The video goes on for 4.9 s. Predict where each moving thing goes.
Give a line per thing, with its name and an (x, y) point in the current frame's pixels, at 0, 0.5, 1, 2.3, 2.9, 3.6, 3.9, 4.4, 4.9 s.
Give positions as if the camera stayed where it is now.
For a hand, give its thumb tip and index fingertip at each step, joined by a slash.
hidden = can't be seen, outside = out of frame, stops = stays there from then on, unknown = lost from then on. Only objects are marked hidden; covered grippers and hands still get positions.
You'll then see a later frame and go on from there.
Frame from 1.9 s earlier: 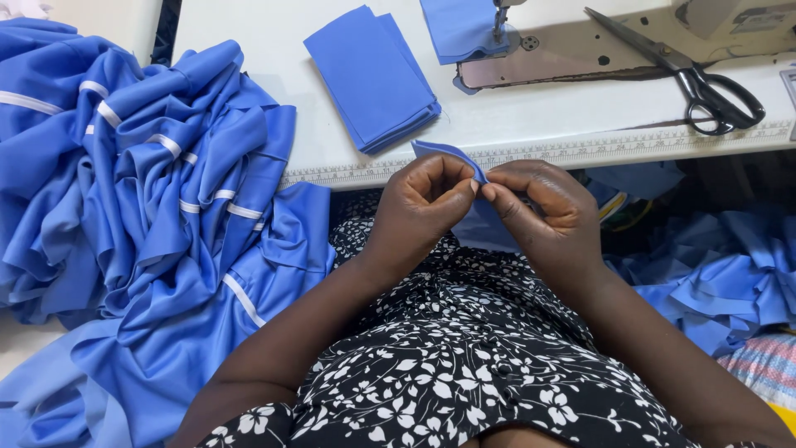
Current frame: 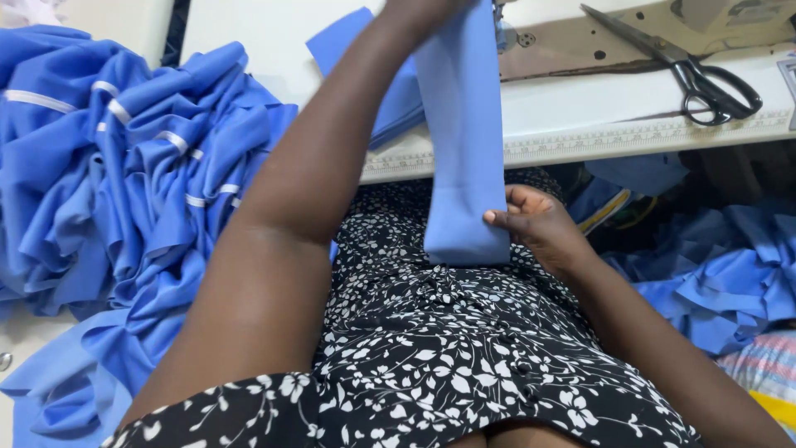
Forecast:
blue fabric strip: (464, 131) (479, 146) (477, 138) (477, 120) (482, 118) (477, 109) (477, 110) (474, 103) (474, 68)
right hand: (482, 215)/(481, 195) (497, 223)/(488, 212) (494, 208)/(481, 205) (486, 196)/(480, 197) (490, 150)/(496, 164) (504, 183)/(505, 172) (525, 198)/(529, 165) (510, 201)/(508, 193) (504, 156)/(508, 161)

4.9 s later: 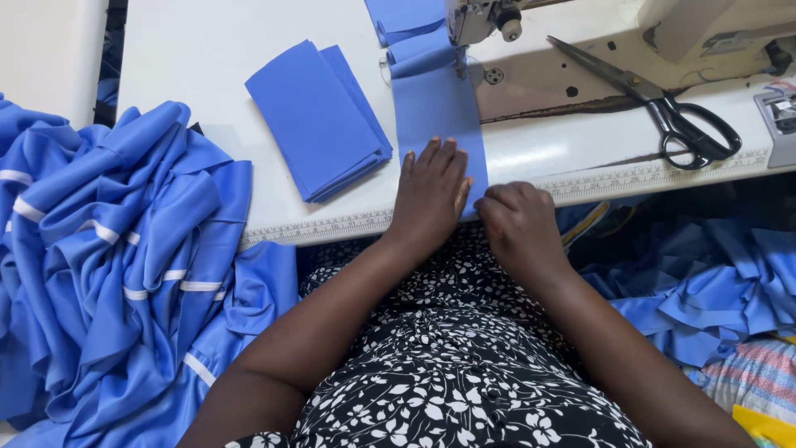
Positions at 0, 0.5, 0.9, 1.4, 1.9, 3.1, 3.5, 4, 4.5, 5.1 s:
blue fabric strip: (438, 122) (427, 55) (418, 23) (397, 77) stops
blue fabric strip: (313, 118) (313, 118) (313, 118) (313, 118) (286, 105) (443, 245) (419, 221) (446, 271) (438, 284) (436, 289)
left hand: (469, 181)/(463, 153) (453, 107)/(446, 76) (440, 62)/(439, 66) (442, 124)/(443, 109) (345, 142)/(339, 144) (462, 326)/(465, 317) (426, 245)/(417, 228) (435, 261)/(437, 251) (422, 263)/(427, 258) (418, 261)/(422, 258)
right hand: (478, 211)/(482, 215) (481, 148)/(469, 138) (487, 114)/(468, 103) (480, 148)/(470, 133) (487, 154)/(474, 144) (455, 226)/(450, 207) (449, 270)/(422, 219) (437, 270)/(441, 246) (437, 259)/(434, 253) (428, 264)/(427, 250)

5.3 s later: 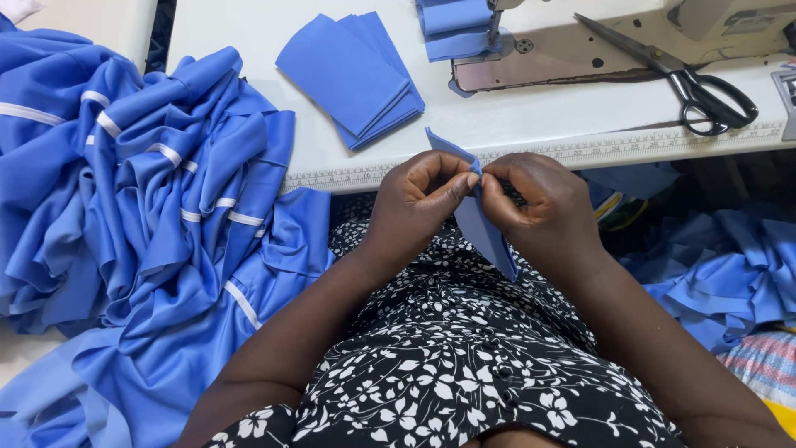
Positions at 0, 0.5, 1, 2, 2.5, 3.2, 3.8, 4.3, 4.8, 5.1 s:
blue fabric strip: (479, 212) (475, 212) (488, 219) (489, 200) (477, 208) (494, 172) (434, 119) (457, 153) (477, 150) (477, 150)
left hand: (473, 176)/(474, 177) (467, 175)/(469, 179) (477, 180)/(475, 183) (481, 169)/(478, 167) (471, 177)/(473, 179) (527, 101)/(531, 59) unknown
right hand: (481, 177)/(481, 172) (477, 169)/(476, 172) (493, 179)/(492, 179) (505, 166)/(504, 158) (481, 179)/(483, 172) (557, 93)/(557, 96) (467, 187)/(472, 162) (491, 236)/(478, 214) (506, 222)/(496, 208) (504, 213)/(491, 209)

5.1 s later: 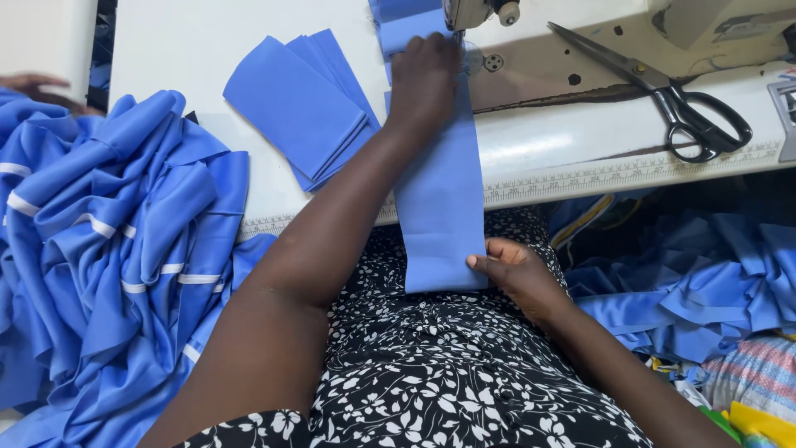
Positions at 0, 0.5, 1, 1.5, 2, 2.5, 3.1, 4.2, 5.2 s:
blue fabric strip: (443, 184) (439, 182) (438, 174) (436, 154) (440, 164) (433, 148) (434, 158) (437, 162) (439, 165)
blue fabric strip: (294, 106) (294, 106) (294, 106) (294, 106) (294, 106) (291, 97) (319, 79) stops
stack of blue fabric pieces: (311, 109) (311, 109) (311, 109) (311, 109) (311, 109) (315, 109) (327, 97) (323, 80) (323, 80)
left hand: (450, 89)/(453, 68) (470, 115)/(462, 84) (466, 105)/(468, 68) (464, 161)/(467, 138) (462, 121)/(460, 101) (337, 108)/(271, 87) (286, 143)/(283, 124) (316, 242)/(309, 249) (442, 242)/(433, 235)
right hand: (472, 258)/(460, 250) (466, 245)/(455, 244) (466, 239)/(458, 242) (460, 235)/(455, 241) (459, 197)/(460, 213) (464, 199)/(461, 208) (468, 203)/(465, 207) (463, 234)/(463, 228) (493, 268)/(485, 254)

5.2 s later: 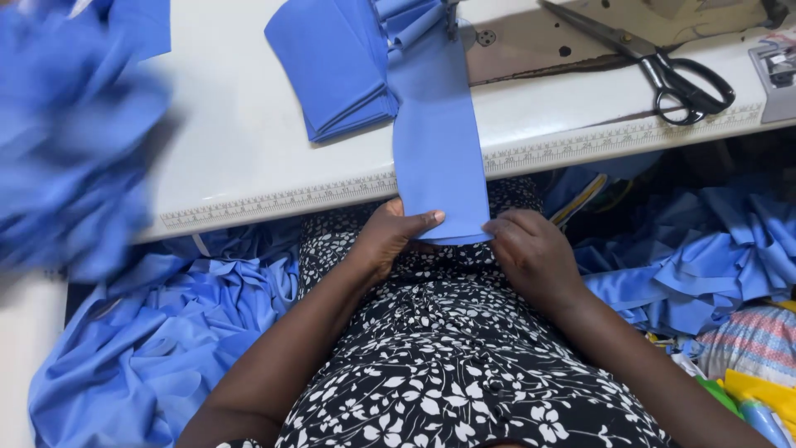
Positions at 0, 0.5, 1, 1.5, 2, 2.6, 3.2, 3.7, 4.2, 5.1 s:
blue fabric strip: (439, 137) (435, 102) (433, 53) outside (415, 12) stops
blue fabric strip: (323, 65) (323, 65) (323, 65) (323, 65) (323, 65) (300, 46) (301, 41) (366, 111) (435, 162) (469, 208)
left hand: (444, 210)/(434, 207) (468, 158)/(464, 134) (458, 94)/(451, 69) (437, 31)/(437, 6) (428, 55)/(430, 41) (355, 79)/(345, 93) (345, 84)/(343, 88) (408, 167)/(411, 155) (460, 193)/(448, 183) (415, 207)/(416, 208)
right hand: (493, 237)/(486, 223) (486, 217)/(481, 211) (475, 143)/(470, 135) (476, 86)/(464, 80) (478, 97)/(462, 81) (483, 141)/(475, 126) (486, 138)/(475, 125) (481, 148)/(455, 152) (452, 198)/(438, 169) (515, 168)/(511, 153)

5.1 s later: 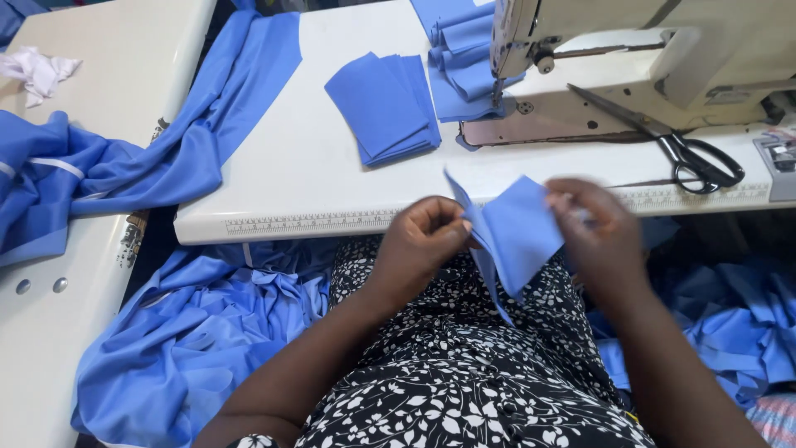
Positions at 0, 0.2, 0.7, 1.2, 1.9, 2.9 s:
blue fabric strip: (510, 236) (484, 261) (483, 246) (470, 247) (479, 258) (450, 174)
left hand: (469, 227)/(469, 228) (485, 231)/(487, 233) (487, 227)/(491, 230) (474, 232)/(477, 233) (495, 212)/(493, 180) (502, 50)/(452, 84)
right hand: (553, 206)/(549, 194) (488, 242)/(489, 225) (506, 232)/(499, 221) (488, 239)/(484, 223) (512, 208)/(501, 207) (491, 234)/(497, 221)

